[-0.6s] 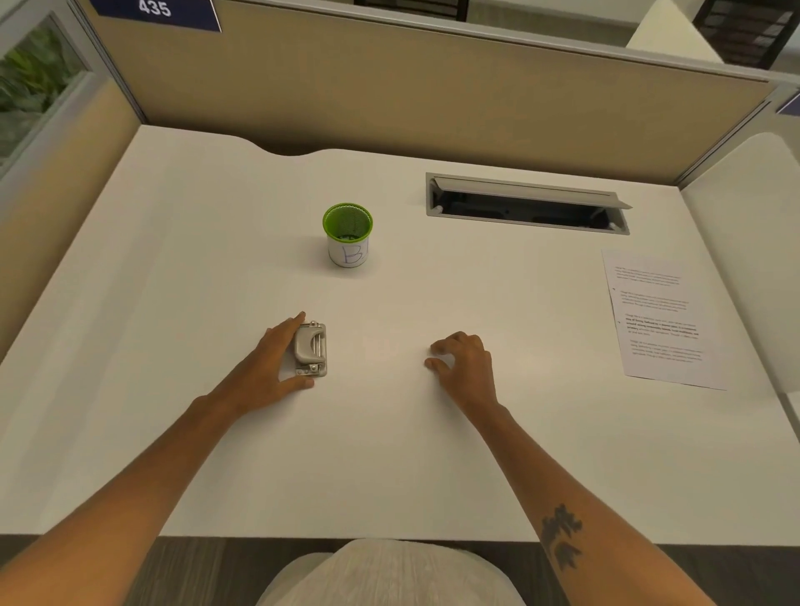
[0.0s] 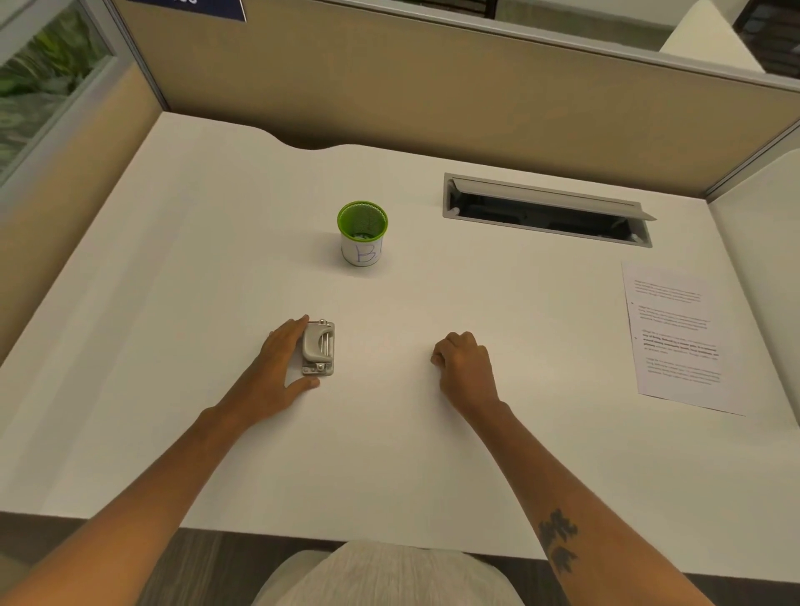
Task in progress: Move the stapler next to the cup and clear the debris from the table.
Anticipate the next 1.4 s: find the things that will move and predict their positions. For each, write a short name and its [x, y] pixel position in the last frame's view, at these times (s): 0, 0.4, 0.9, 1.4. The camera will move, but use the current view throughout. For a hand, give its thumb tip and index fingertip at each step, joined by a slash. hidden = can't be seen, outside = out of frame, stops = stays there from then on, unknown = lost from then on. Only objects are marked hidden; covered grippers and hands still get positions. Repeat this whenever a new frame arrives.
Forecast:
right hand: [454, 358]/[444, 362] [460, 367]/[444, 360] [438, 268]/[433, 272] [382, 207]/[381, 212]

